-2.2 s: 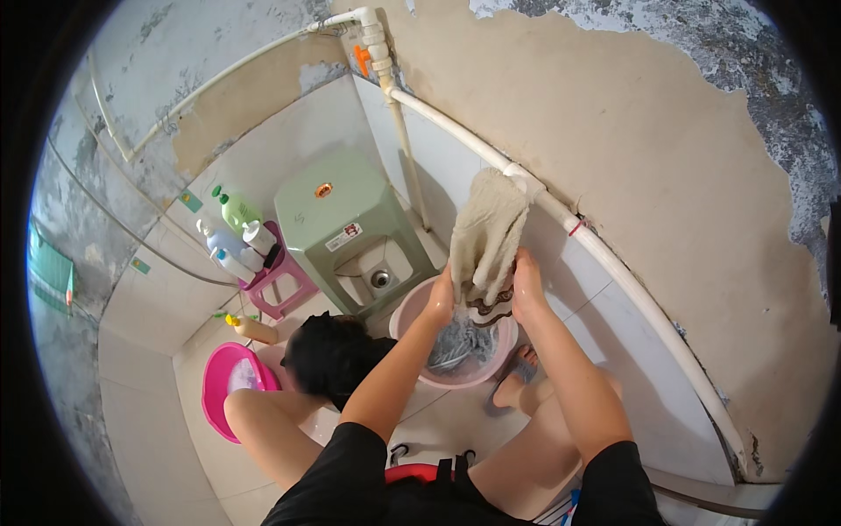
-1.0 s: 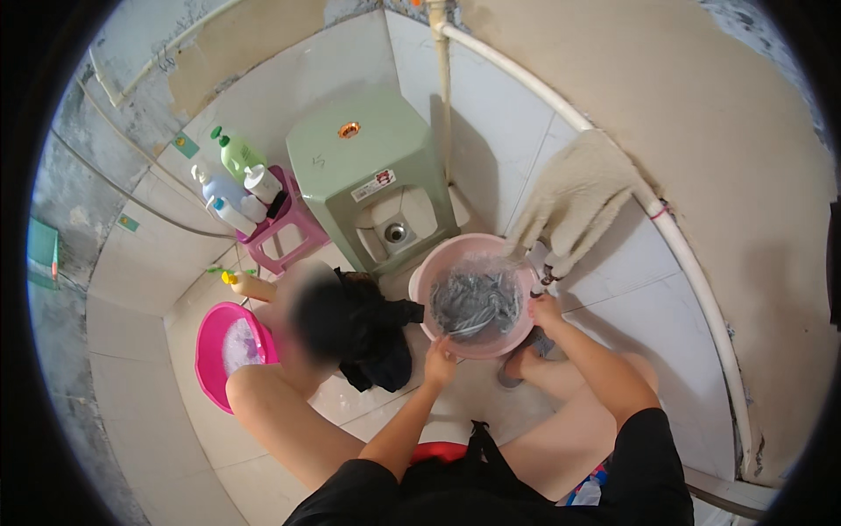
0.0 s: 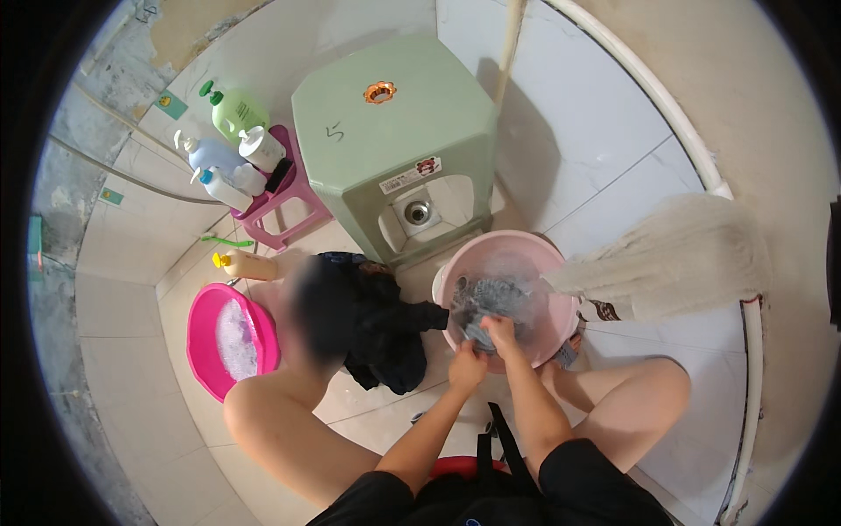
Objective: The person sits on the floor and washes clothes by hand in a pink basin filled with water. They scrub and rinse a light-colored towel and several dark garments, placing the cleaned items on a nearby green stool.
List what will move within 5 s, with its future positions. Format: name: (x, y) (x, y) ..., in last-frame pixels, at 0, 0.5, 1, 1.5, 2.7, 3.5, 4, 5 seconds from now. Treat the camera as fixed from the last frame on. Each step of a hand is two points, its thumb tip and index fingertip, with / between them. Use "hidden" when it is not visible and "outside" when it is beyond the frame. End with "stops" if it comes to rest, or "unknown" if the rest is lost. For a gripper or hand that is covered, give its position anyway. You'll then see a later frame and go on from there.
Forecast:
grey striped garment: (489, 310) (499, 307) (490, 307) (477, 325) (471, 307) (488, 303) (496, 313) (507, 291)
left hand: (484, 355)/(474, 343) (483, 346)/(473, 335) (464, 307)/(455, 306) (472, 288)/(489, 301) (462, 296)/(477, 302) (477, 313)/(470, 298) (479, 331)/(476, 327) (468, 286)/(465, 277)
right hand: (482, 320)/(482, 325) (521, 307)/(531, 303) (489, 322)/(501, 306) (448, 331)/(460, 326) (467, 300)/(472, 301) (511, 308)/(520, 300) (497, 319)/(496, 307) (535, 315)/(546, 308)

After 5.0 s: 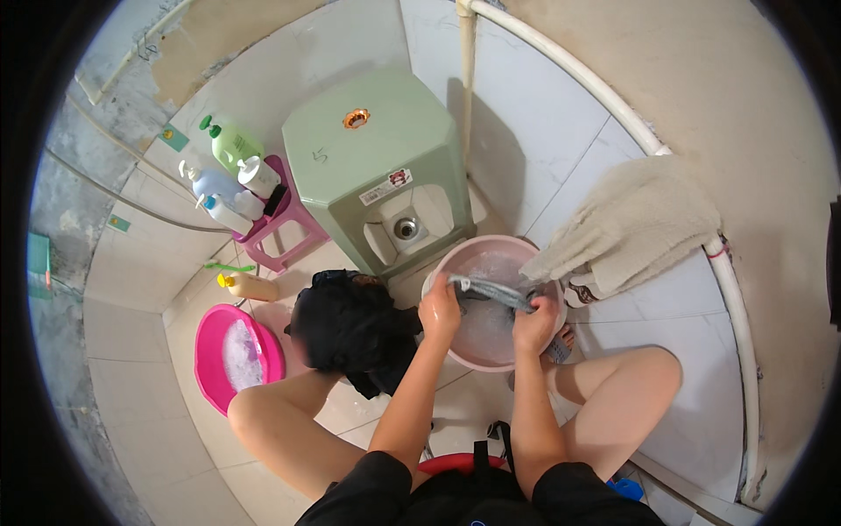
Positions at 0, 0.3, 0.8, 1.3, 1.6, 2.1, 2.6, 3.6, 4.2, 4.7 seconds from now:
grey striped garment: (491, 292) (500, 311) (481, 327) (487, 339) (496, 345) (481, 317) (487, 320) (493, 325) (479, 334) (476, 303)
left hand: (453, 289)/(450, 280) (479, 320)/(482, 308) (489, 358)/(482, 348) (478, 327)/(479, 325) (481, 329)/(475, 328) (464, 301)/(477, 306) (477, 327)/(474, 313) (472, 309)/(465, 309) (464, 303)/(462, 301) (464, 302)/(472, 303)
right hand: (522, 313)/(532, 306) (504, 323)/(516, 314) (492, 315)/(496, 315) (504, 321)/(512, 314) (513, 316)/(522, 309) (454, 307)/(464, 312) (493, 321)/(499, 313) (519, 299)/(527, 306) (494, 315)/(504, 310) (476, 296)/(485, 303)

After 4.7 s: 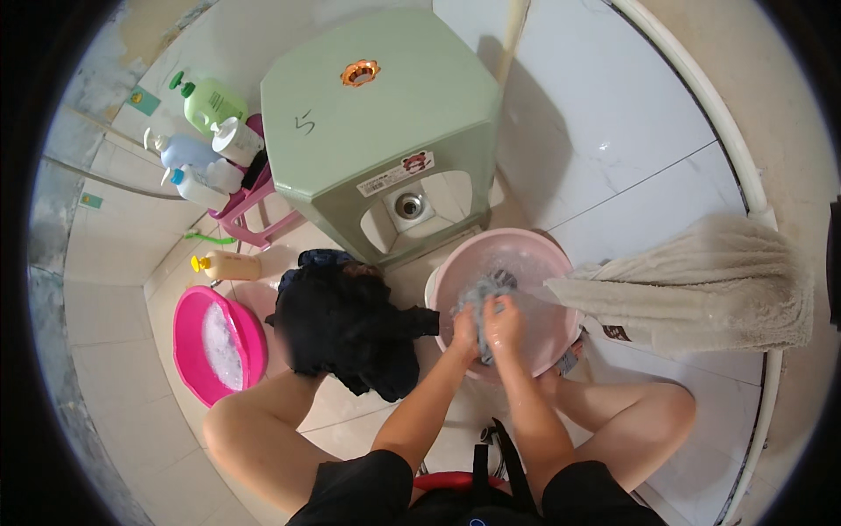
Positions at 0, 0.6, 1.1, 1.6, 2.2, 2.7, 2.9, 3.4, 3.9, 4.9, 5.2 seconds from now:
grey striped garment: (485, 304) (481, 339) (483, 310) (490, 313) (496, 316) (510, 309) (498, 304) (492, 311) (482, 320) (487, 312) (475, 314)
left hand: (472, 301)/(479, 301) (480, 327)/(469, 311) (479, 298)/(491, 297) (484, 320)/(468, 301) (488, 307)/(487, 298) (506, 299)/(511, 287) (474, 293)/(467, 281) (474, 331)/(468, 315) (474, 301)/(488, 312) (480, 316)/(471, 317) (471, 295)/(488, 309)
right hand: (488, 299)/(496, 305) (502, 335)/(511, 324) (476, 316)/(473, 313) (496, 320)/(508, 305) (512, 316)/(516, 309) (517, 310)/(503, 304) (541, 304)/(539, 303) (519, 326)/(528, 318) (478, 323)/(485, 318) (489, 337)/(494, 330) (477, 304)/(479, 308)

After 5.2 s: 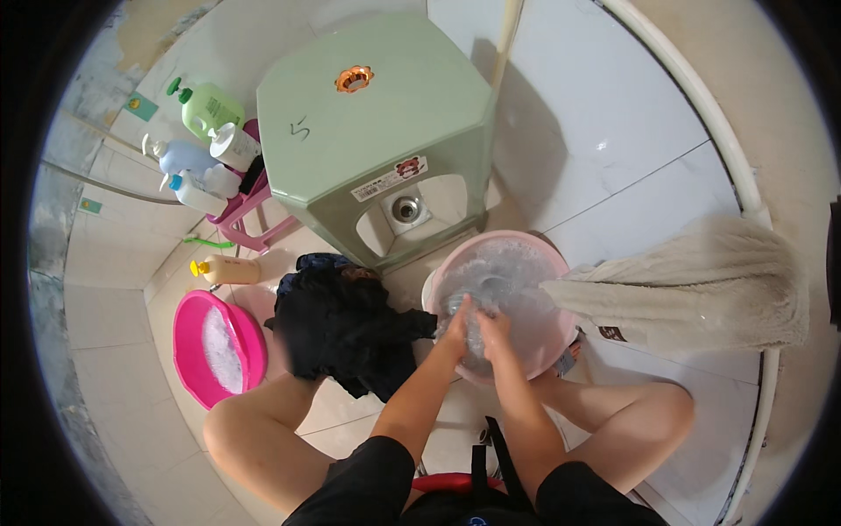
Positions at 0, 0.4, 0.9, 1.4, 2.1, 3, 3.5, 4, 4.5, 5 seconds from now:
beige towel: (687, 289) (687, 289) (687, 289) (697, 311) (668, 290) stops
grey striped garment: (476, 316) (501, 315) (501, 323) (492, 328) (488, 306) (463, 312) (484, 320) (482, 317) (500, 308) (494, 317)
left hand: (472, 297)/(489, 311) (472, 317)/(481, 318) (484, 318)/(484, 315) (482, 336)/(486, 333) (462, 326)/(460, 316) (462, 303)/(478, 306) (482, 326)/(463, 323) (473, 292)/(487, 300) (477, 308)/(461, 302) (484, 326)/(479, 322)
right hand: (478, 305)/(480, 310) (491, 315)/(499, 311) (653, 339)/(656, 330) (744, 342)/(777, 303) (477, 315)/(476, 306) (454, 329)/(457, 338) (488, 333)/(494, 312) (474, 307)/(481, 307) (521, 300)/(528, 296) (497, 314)/(505, 312)

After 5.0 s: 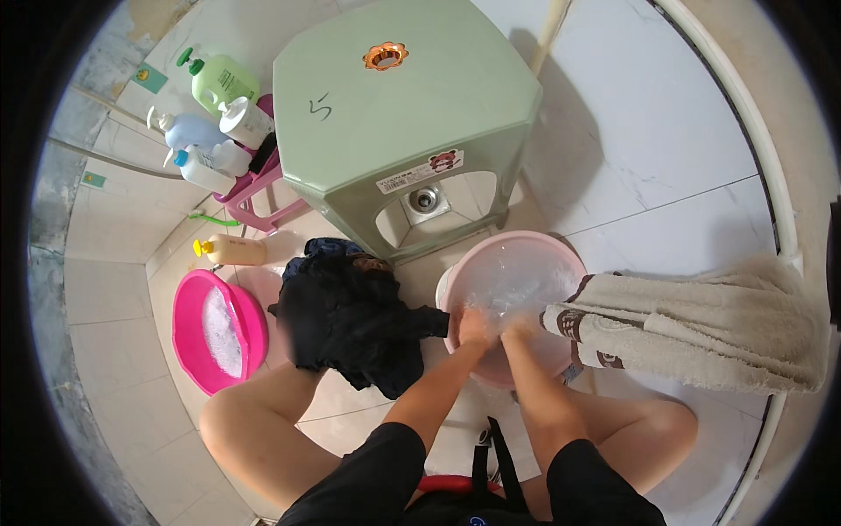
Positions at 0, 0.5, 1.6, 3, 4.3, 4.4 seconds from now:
grey striped garment: (498, 316) (496, 300) (516, 347) (507, 316) (512, 357) (509, 359)
left hand: (488, 324)/(483, 319) (486, 302)/(486, 302) (544, 370)/(529, 364) (473, 335)/(476, 332) (491, 330)/(514, 328) (490, 333)/(514, 329)
right hand: (502, 313)/(510, 310) (510, 294)/(517, 299) (479, 339)/(481, 322) (527, 347)/(548, 328) (543, 394)/(558, 356) (534, 402)/(549, 358)

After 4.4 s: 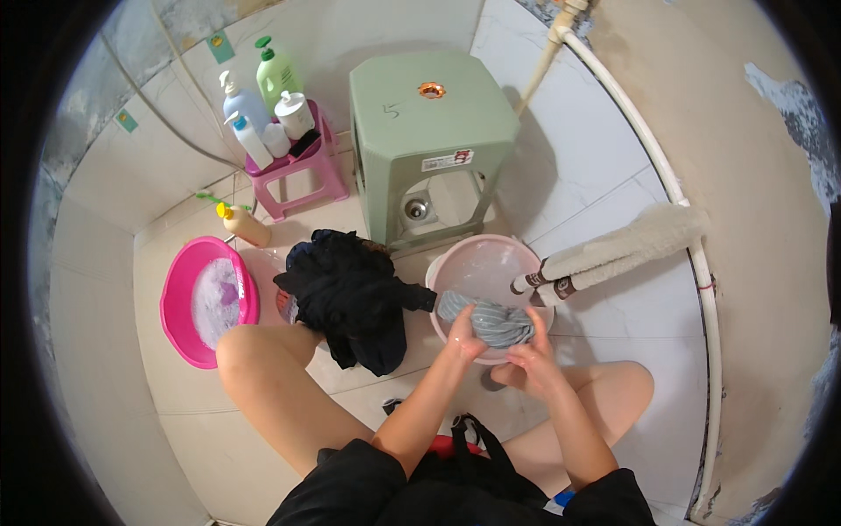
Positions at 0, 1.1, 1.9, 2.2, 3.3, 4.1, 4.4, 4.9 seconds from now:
grey striped garment: (490, 321) (515, 324) (498, 308) (520, 322) (476, 322) (451, 343) (464, 317) (428, 111)
left hand: (474, 304)/(492, 302) (497, 316)/(521, 315) (471, 279)/(471, 276) (510, 322)/(514, 309) (475, 384)/(477, 381) (411, 314)/(412, 309) (412, 293)/(425, 293) (418, 260)/(425, 256)
right hand: (513, 348)/(522, 317) (527, 301)/(505, 297) (518, 291)/(511, 290) (518, 296)/(507, 297) (466, 322)/(472, 317) (490, 335)/(463, 324) (517, 301)/(492, 294) (447, 161)/(454, 145)

